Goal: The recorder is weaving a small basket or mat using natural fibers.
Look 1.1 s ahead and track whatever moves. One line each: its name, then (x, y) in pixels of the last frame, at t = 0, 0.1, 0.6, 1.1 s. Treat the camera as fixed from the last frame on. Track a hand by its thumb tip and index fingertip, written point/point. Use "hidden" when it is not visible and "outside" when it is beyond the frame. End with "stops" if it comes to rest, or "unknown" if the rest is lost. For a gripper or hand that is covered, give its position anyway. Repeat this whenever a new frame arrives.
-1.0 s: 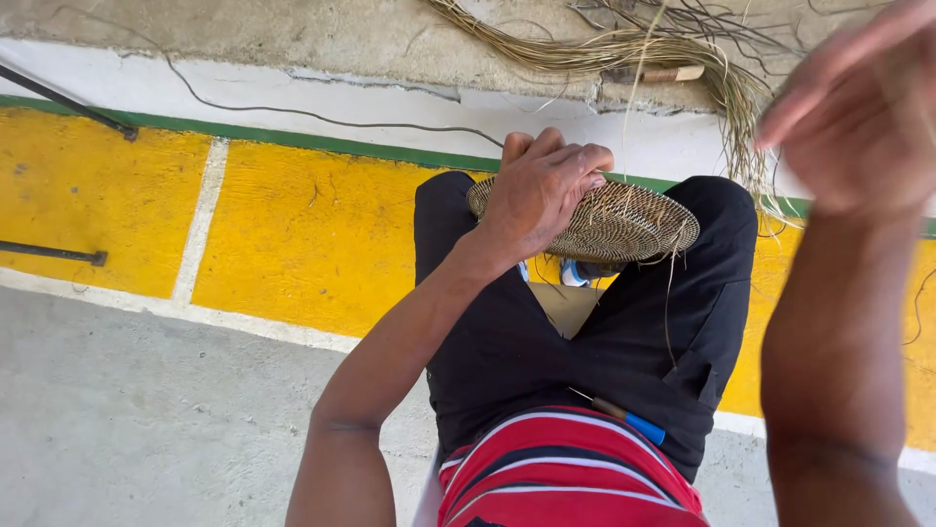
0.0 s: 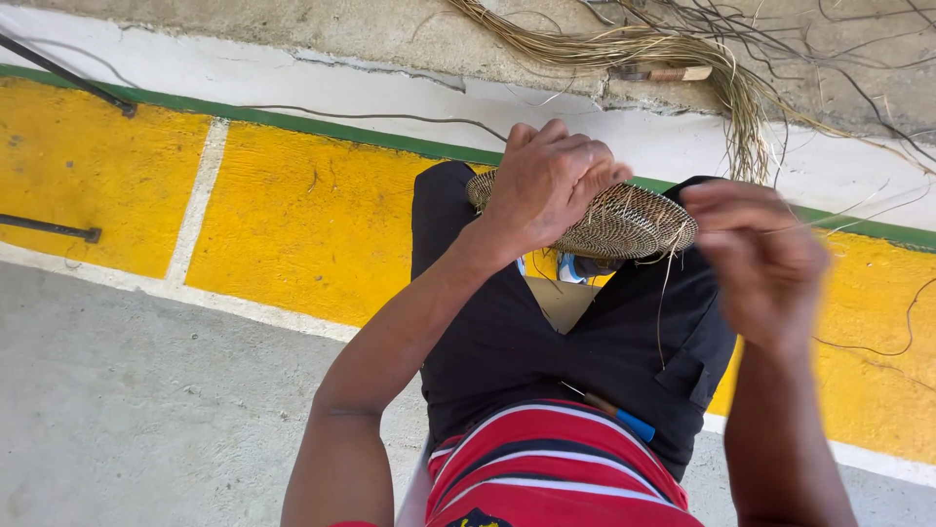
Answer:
long pale weaving fiber strand: (819, 222) (634, 103) (616, 98) (642, 101)
left hand: (624, 177)/(602, 173) (610, 184)/(608, 173) (594, 182)/(612, 166) (597, 180)/(619, 162)
right hand: (717, 228)/(727, 223) (658, 210)/(673, 210) (631, 203)/(640, 201) (625, 194)/(634, 190)

